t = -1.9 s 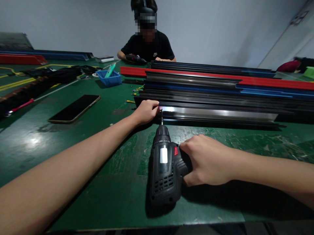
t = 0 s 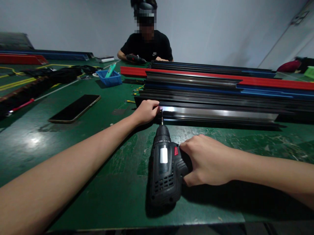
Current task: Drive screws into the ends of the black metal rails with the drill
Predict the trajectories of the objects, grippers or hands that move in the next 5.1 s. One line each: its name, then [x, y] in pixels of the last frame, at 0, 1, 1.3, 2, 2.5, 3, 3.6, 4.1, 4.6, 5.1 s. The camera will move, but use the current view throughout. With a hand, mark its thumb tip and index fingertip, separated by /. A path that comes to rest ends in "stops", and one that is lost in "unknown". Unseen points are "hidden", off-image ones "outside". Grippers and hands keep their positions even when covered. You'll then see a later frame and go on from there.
black metal rail: [208, 114] [208, 113] [208, 113] [208, 114] [208, 114] [208, 114] [208, 115] [207, 114] [206, 113] [207, 107]
right hand: [183, 183]/[190, 166] [183, 183]/[190, 166] [182, 181]/[190, 166] [182, 182]/[190, 166] [182, 183]/[190, 166] [182, 182]/[190, 166] [182, 182]/[188, 165] [188, 194]/[183, 159] [213, 113]/[207, 105] [214, 104]/[205, 102]

